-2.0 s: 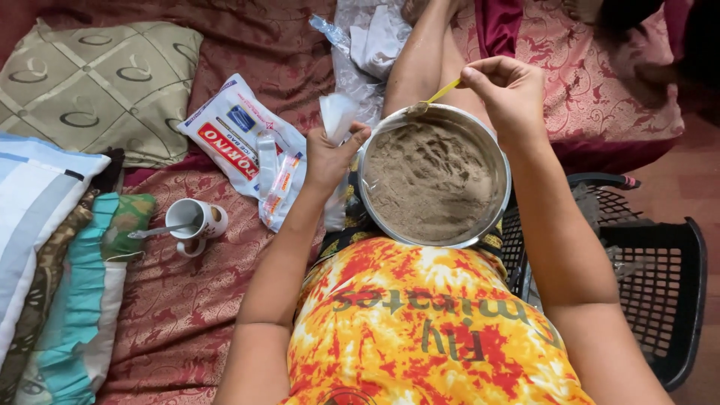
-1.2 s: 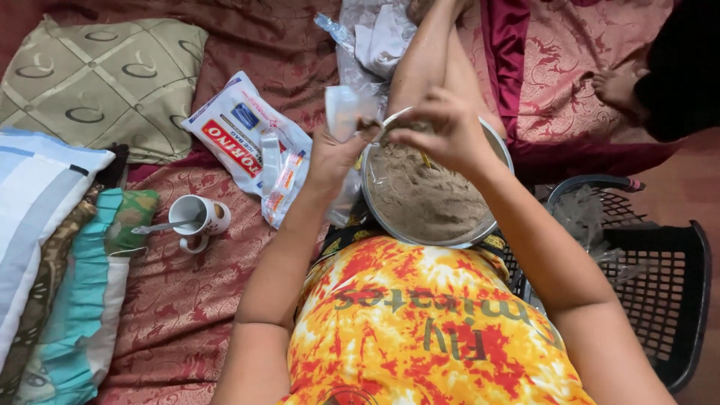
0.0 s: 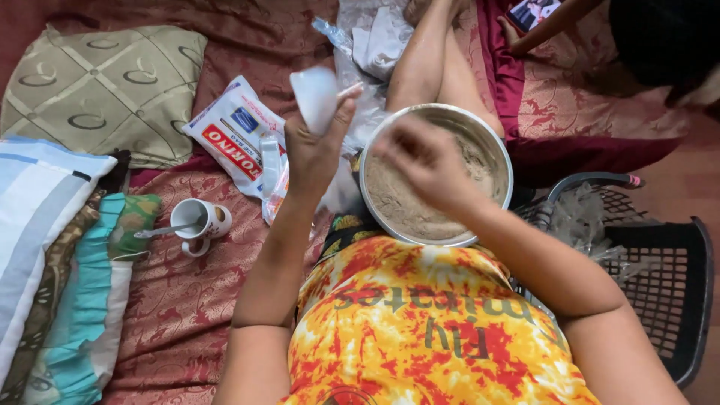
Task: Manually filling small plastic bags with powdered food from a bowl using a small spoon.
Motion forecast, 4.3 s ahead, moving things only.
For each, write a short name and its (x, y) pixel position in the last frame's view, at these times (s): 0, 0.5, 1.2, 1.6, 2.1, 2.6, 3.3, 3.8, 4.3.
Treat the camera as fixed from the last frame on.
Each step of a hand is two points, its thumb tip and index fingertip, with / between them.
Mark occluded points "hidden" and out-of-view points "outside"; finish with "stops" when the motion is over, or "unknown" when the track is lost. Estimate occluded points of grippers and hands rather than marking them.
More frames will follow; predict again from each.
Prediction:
small yellow plastic spoon: (422, 156) (422, 156) (422, 156) (422, 156) (422, 156) (422, 156) (425, 121) (437, 97) (438, 82)
bundle of clear plastic bags: (316, 104) (346, 115) (349, 132) (347, 115) (353, 115) (363, 125) (335, 125) (337, 125) (342, 117)
small clear plastic bag: (366, 113) (380, 138) (414, 125) (588, 157) hidden hidden hidden hidden hidden
small clear plastic bag: hidden hidden hidden hidden (385, 152) (404, 123) (382, 129) (387, 125) (384, 123)
left hand: (358, 100)/(360, 109) (386, 147)/(373, 126) (377, 149)/(368, 144) (372, 124)/(371, 130) (383, 130)/(379, 134) (390, 146)/(385, 147) (365, 135)/(364, 129) (366, 134)/(366, 134) (373, 127)/(370, 124)
right hand: (377, 144)/(381, 143) (386, 126)/(381, 120) (473, 83)/(476, 93) (552, 120)/(593, 130) (391, 159)/(394, 158) (426, 114)/(430, 132) (434, 107)/(431, 101) (451, 81)/(451, 78) (458, 73)/(455, 76)

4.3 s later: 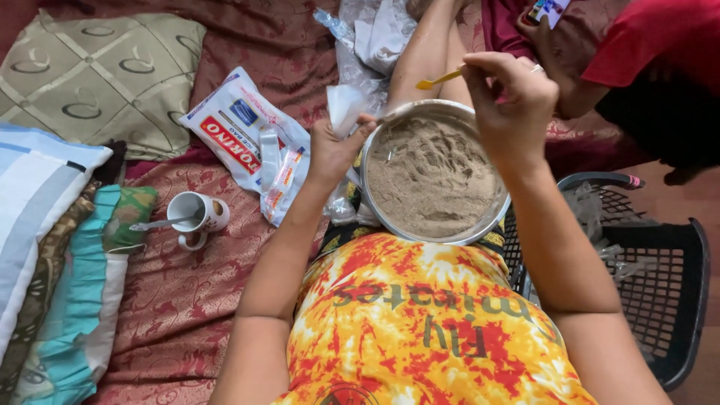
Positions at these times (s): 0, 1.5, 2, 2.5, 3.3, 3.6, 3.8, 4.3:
small yellow plastic spoon: (442, 79) hidden (432, 165) stops
bundle of clear plastic bags: (343, 113) (312, 87) (363, 112) (357, 106) (338, 114) (389, 128) (373, 130) (375, 136)
small clear plastic bag: (386, 119) (387, 113) (398, 129) (385, 133) (579, 155) hidden hidden hidden
left hand: (374, 123)/(372, 120) (355, 93)/(357, 73) (408, 141)/(402, 131) (386, 121)/(380, 115) (364, 125)/(367, 143) (423, 152)/(418, 148) (409, 152)/(396, 164) (405, 167)/(401, 158)
right hand: (462, 70)/(459, 73) (378, 137)/(377, 146) (397, 117)/(387, 113) (386, 119)/(388, 113) (564, 155)/(586, 151) (414, 147)/(423, 138) (406, 159)/(413, 165) (419, 150)/(424, 154)

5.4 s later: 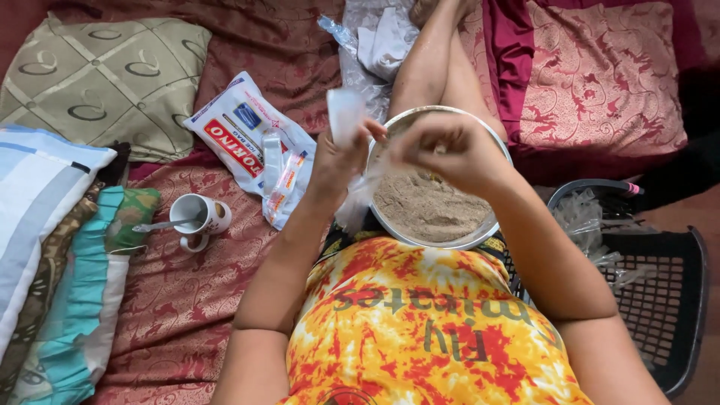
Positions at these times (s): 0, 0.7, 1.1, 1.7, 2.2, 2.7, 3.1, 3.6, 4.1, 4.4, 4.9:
small yellow plastic spoon: (432, 170) (432, 170) (432, 170) (432, 170) (432, 154) (441, 118) (433, 103) (434, 166) stops
bundle of clear plastic bags: (344, 119) (330, 111) (362, 129) (362, 135) (347, 126) (346, 126) (352, 123) (346, 119) (343, 118) (356, 135) (324, 113)
small clear plastic bag: (374, 174) (358, 160) (392, 133) (404, 129) (394, 135) (392, 131) (399, 123) (391, 122) (376, 117) (412, 109) (362, 148)
left hand: (366, 129)/(382, 134) (343, 105)/(379, 102) (392, 152)/(393, 143) (392, 153)/(382, 160) (382, 142)/(377, 138) (380, 137)/(378, 137) (383, 133)/(381, 135) (382, 131)/(374, 125) (385, 140)/(379, 123) (385, 159)/(386, 159) (355, 122)/(355, 129)
right hand: (388, 161)/(388, 158) (383, 197)/(367, 161) (380, 157)/(379, 116) (419, 133)/(428, 74) (437, 132)/(436, 124) (453, 101)/(454, 95) (448, 85)/(452, 78) (414, 149)/(412, 126) (384, 110)/(389, 108) (443, 47)/(446, 55) (366, 165)/(367, 166)

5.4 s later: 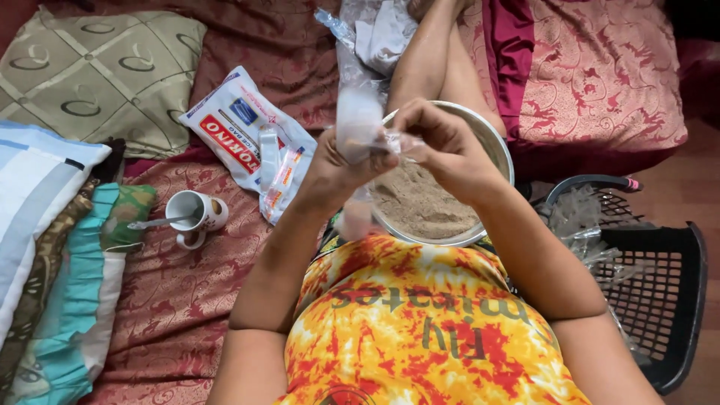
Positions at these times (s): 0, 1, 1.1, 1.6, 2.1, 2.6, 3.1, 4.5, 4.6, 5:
small yellow plastic spoon: (437, 160) (437, 160) (437, 160) (437, 160) (437, 160) (437, 160) (437, 160) (464, 94) (463, 95) (442, 100)
bundle of clear plastic bags: (358, 126) (333, 123) (336, 121) (370, 125) (376, 131) (328, 112) (362, 134) (357, 123) stops
small clear plastic bag: (399, 144) (591, 152) (614, 153) hidden hidden hidden hidden hidden hidden hidden
small clear plastic bag: hidden (423, 90) (421, 105) (560, 134) hidden hidden hidden hidden hidden hidden
small clear plastic bag: hidden hidden hidden hidden hidden hidden (408, 144) (404, 126) stops
left hand: (403, 164)/(391, 148) (365, 145)/(363, 131) (373, 137)/(369, 131) (388, 146)/(406, 147) (411, 154)/(400, 163) (356, 119)/(363, 149) (396, 149)/(393, 155) (386, 136)/(383, 135) stops
right hand: (392, 143)/(388, 136) (575, 103)/(579, 113) (568, 133)/(577, 145) (592, 127)/(582, 125) (514, 190)/(539, 125) (403, 261)/(399, 259) (424, 133)/(428, 155) (491, 69)/(495, 68) (490, 70)/(493, 68) (466, 82)/(470, 81)

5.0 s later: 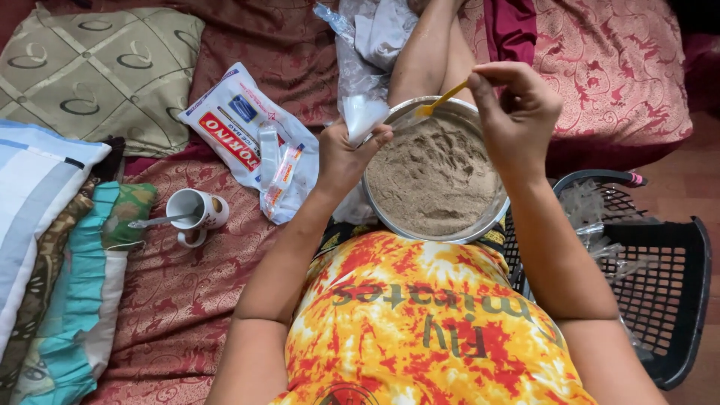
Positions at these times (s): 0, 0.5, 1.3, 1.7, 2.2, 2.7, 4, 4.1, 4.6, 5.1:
small yellow plastic spoon: (443, 98) (454, 98) (425, 145) (425, 145) (425, 145) (425, 145) (425, 145) (425, 145) (425, 145) hidden
bundle of clear plastic bags: (361, 119) (335, 113) (339, 117) (354, 133) (351, 126) (341, 123) (358, 128) (363, 138) (345, 111) (378, 126)
small clear plastic bag: (403, 120) (379, 119) (389, 119) (417, 95) (391, 114) (387, 123) (384, 162) (415, 126) (626, 177) hidden
left hand: (390, 135)/(386, 129) (368, 124)/(364, 118) (384, 140)/(370, 104) (383, 158)/(389, 161) (358, 133)/(351, 140) (379, 132)/(386, 135) (389, 153)/(383, 138) (392, 159)/(386, 150) (363, 119)/(374, 143) (422, 151)/(415, 140)
right hand: (467, 79)/(471, 77) (478, 79)/(481, 77) (392, 93)/(402, 91) (444, 39)/(443, 52) (402, 117)/(406, 119) (412, 117)/(414, 120) (407, 132)/(407, 119) (453, 88)/(454, 94) (633, 155)/(640, 165) (388, 136)/(399, 125)

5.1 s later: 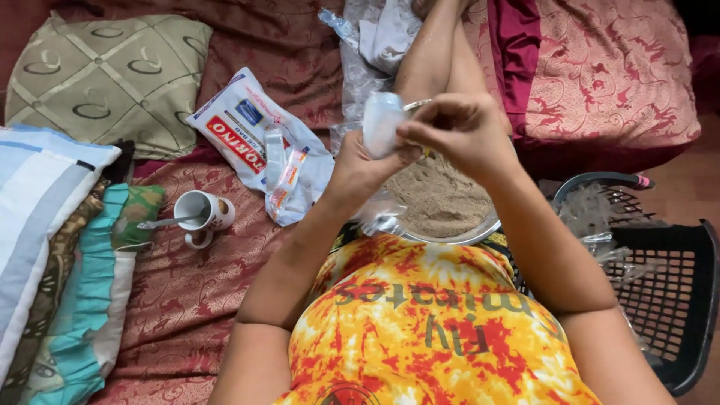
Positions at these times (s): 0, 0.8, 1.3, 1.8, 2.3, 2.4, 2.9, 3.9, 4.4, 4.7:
small yellow plastic spoon: hidden hidden hidden (429, 143) (426, 128) (441, 108) (438, 92) (441, 149) stops
bundle of clear plastic bags: (381, 125) (338, 111) (368, 123) (346, 117) (349, 116) (348, 117) (357, 111) (367, 113) (323, 95) (356, 116)
small clear plastic bag: hidden (380, 150) (412, 132) (392, 120) (395, 117) (396, 117) (402, 111) (400, 115) (390, 123) (398, 115)
left hand: (425, 150)/(418, 139) (370, 112)/(372, 135) (402, 147)/(395, 151) (384, 128)/(378, 129) (386, 127)/(380, 125) (382, 126)/(378, 127) (387, 120)/(383, 118) (406, 142)/(405, 124) (363, 101)/(368, 88) (392, 133)/(398, 128)
right hand: (391, 135)/(401, 124) (391, 151)/(400, 151) (425, 122)/(436, 140) (431, 130)/(426, 117) (431, 111)/(433, 107) (453, 90)/(455, 87) (461, 71)/(464, 67) (408, 107)/(421, 104) (378, 147)/(382, 151) (416, 108)/(407, 110)

